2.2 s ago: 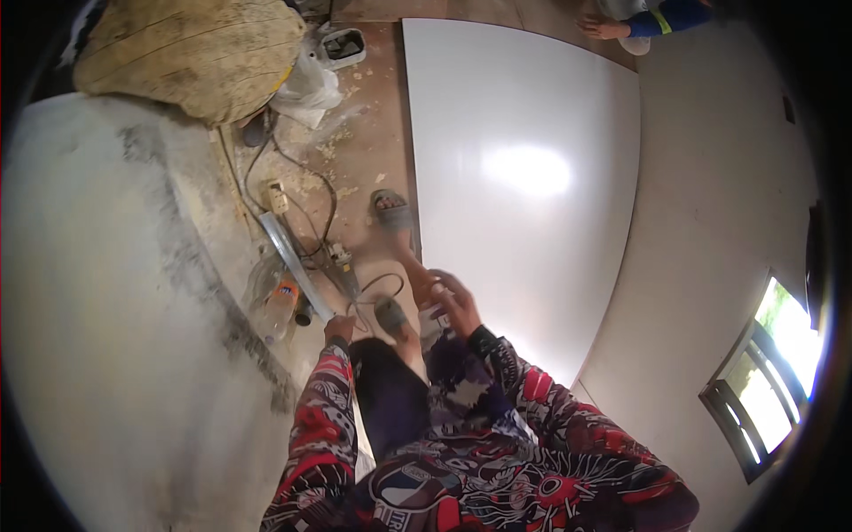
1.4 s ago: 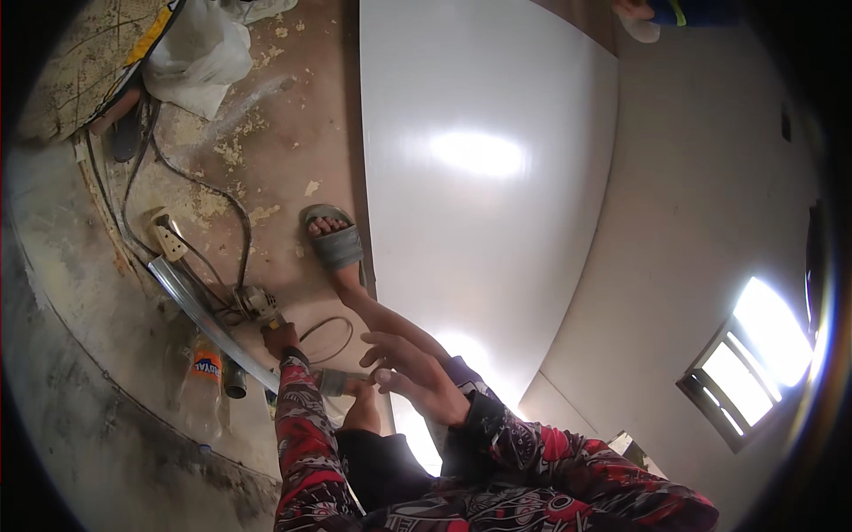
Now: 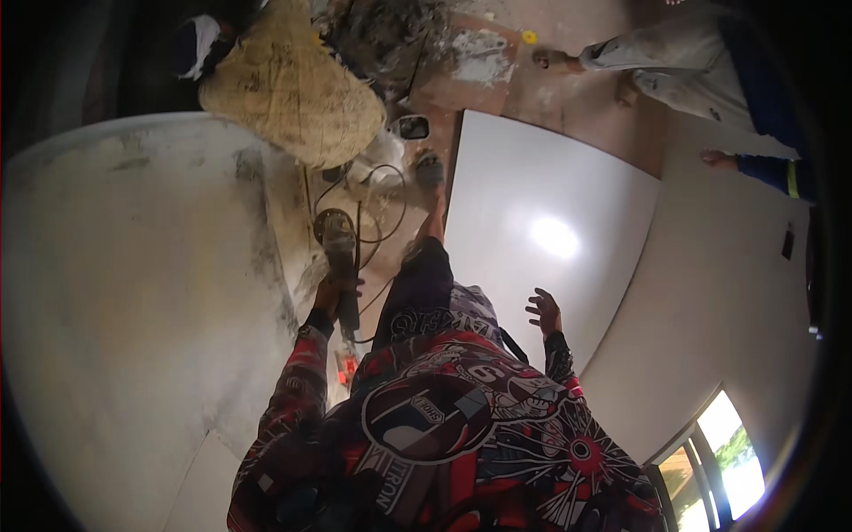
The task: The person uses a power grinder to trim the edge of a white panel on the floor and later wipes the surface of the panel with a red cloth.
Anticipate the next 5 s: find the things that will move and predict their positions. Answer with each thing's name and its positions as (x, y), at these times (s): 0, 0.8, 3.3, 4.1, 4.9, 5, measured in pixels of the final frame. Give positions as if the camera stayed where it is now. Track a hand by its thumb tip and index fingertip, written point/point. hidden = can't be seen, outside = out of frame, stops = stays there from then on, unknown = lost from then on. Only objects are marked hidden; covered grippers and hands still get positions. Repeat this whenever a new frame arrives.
angle grinder: (339, 255) (354, 211) hidden (775, 348) (746, 310) (746, 306)
black power cord: (379, 290) (410, 237) (658, 207) hidden (784, 175) (780, 180)
left hand: (351, 282)/(350, 268) (381, 229)/(374, 232) unknown
right hand: (537, 294)/(535, 287) (619, 79)/(611, 75) outside unknown

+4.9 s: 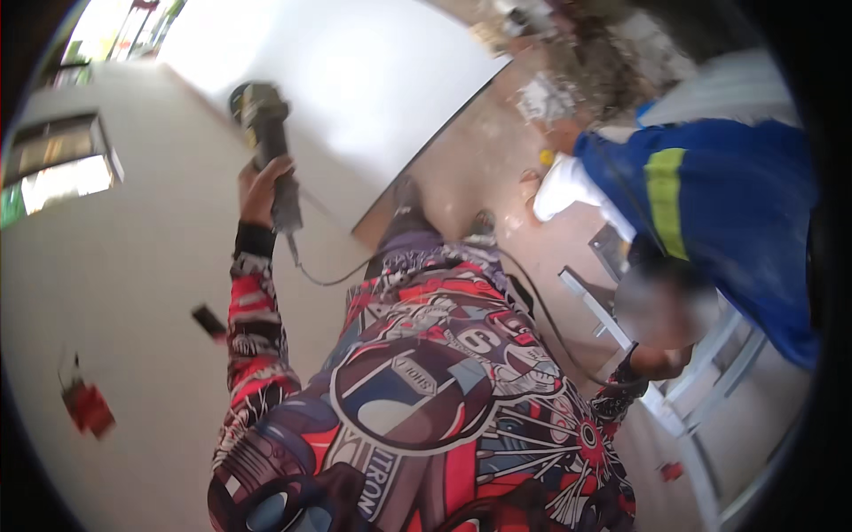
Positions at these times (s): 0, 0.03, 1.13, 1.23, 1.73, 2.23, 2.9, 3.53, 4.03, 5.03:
angle grinder: (270, 144) (272, 155) (336, 143) (344, 129) (315, 133) (332, 151) (333, 154) (306, 158) (307, 203) (332, 181)
large white panel: (339, 86) (339, 86) (339, 86) (339, 86) (339, 86) (362, 59) (372, 65) (366, 105) (392, 53) (392, 53)
black power cord: (519, 269) (507, 256) (503, 238) (503, 214) (424, 154) (489, 167) stops
left hand: (284, 160)/(283, 163) (289, 168)/(287, 172) (343, 160)/(330, 163) (349, 145)/(341, 151) (325, 148)/(318, 149) (341, 173)/(333, 169) (342, 171)/(335, 165) (313, 175)/(305, 170) (305, 220)/(295, 214) (333, 201)/(325, 196)
right hand: (675, 356)/(663, 326) (665, 342)/(657, 319) (637, 220)/(638, 211) (625, 221)/(625, 212) (456, 142)/(457, 140) (389, 126)/(385, 136) (429, 111)/(425, 118) (443, 106)/(443, 110) (395, 174)/(392, 159) (376, 202)/(375, 201)

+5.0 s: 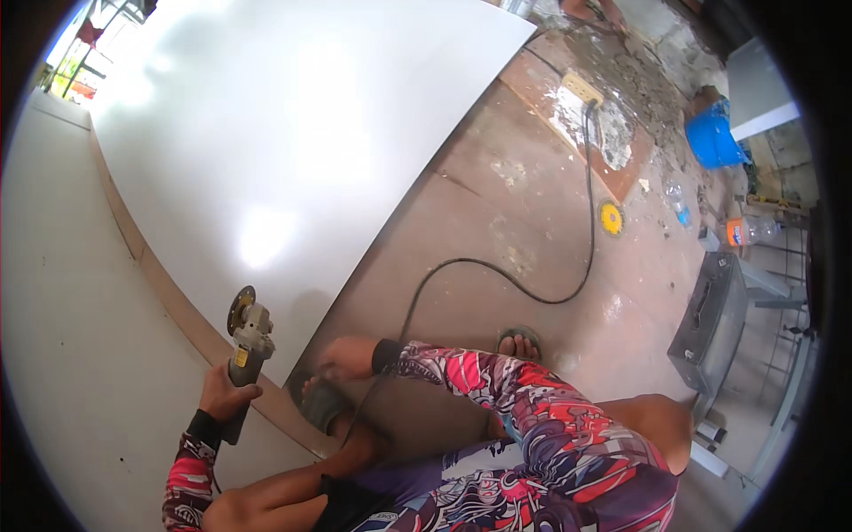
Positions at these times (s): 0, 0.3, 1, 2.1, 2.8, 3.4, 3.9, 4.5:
angle grinder: (248, 352) (254, 350) (274, 327) (285, 320) (287, 318) (289, 316) stops
left hand: (256, 388)/(244, 378) (268, 387)/(254, 376) (286, 370)/(271, 364) (293, 366)/(285, 350) (295, 364)/(284, 346) (296, 363)/(285, 344) (301, 363)/(287, 341) (303, 362)/(290, 343)
right hand: (332, 371)/(330, 367) (336, 359)/(334, 351) (282, 374)/(282, 370) (273, 356)/(278, 358) (277, 352)/(281, 347) (277, 353)/(278, 337) (280, 348)/(284, 329) (282, 350)/(284, 338)

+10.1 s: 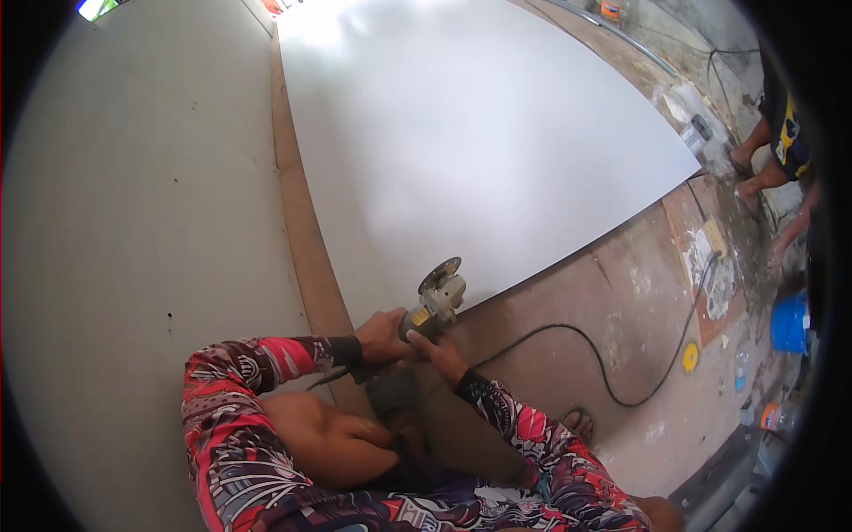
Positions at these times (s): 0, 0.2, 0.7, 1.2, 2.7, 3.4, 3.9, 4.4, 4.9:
left hand: (418, 349)/(410, 330) (419, 351)/(411, 329) (418, 353)/(410, 330) (421, 354)/(409, 329) (421, 354)/(411, 327) (420, 353)/(411, 327) (416, 354)/(411, 330) (415, 367)/(403, 343) (401, 361)/(389, 340)

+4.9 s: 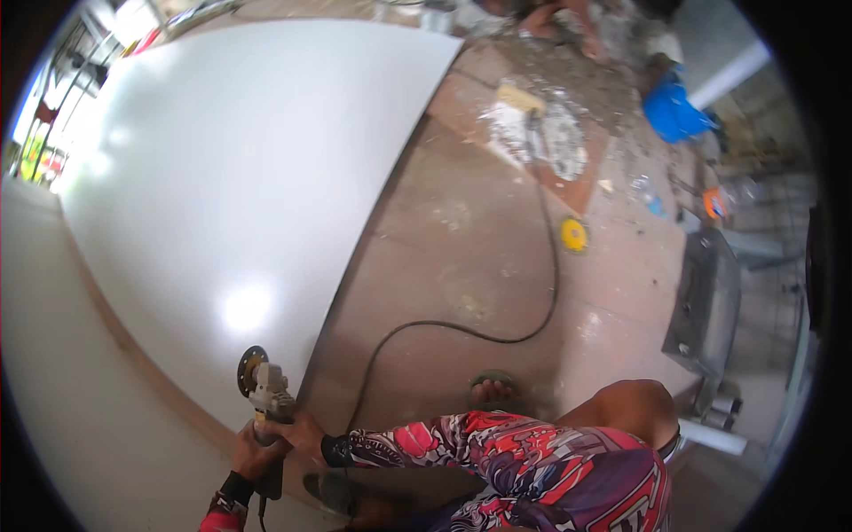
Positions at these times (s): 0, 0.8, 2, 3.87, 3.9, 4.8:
angle grinder: (270, 402) (275, 381) (229, 447) (241, 378) stops
left hand: (286, 444)/(271, 430) (297, 418)/(283, 402) (239, 479)/(222, 470) (267, 418)/(247, 404) (267, 419)/(250, 405) (266, 423)/(241, 405)
right hand: (261, 421)/(264, 417) (271, 399)/(273, 395) (224, 448)/(220, 456) (232, 395)/(240, 383) stops

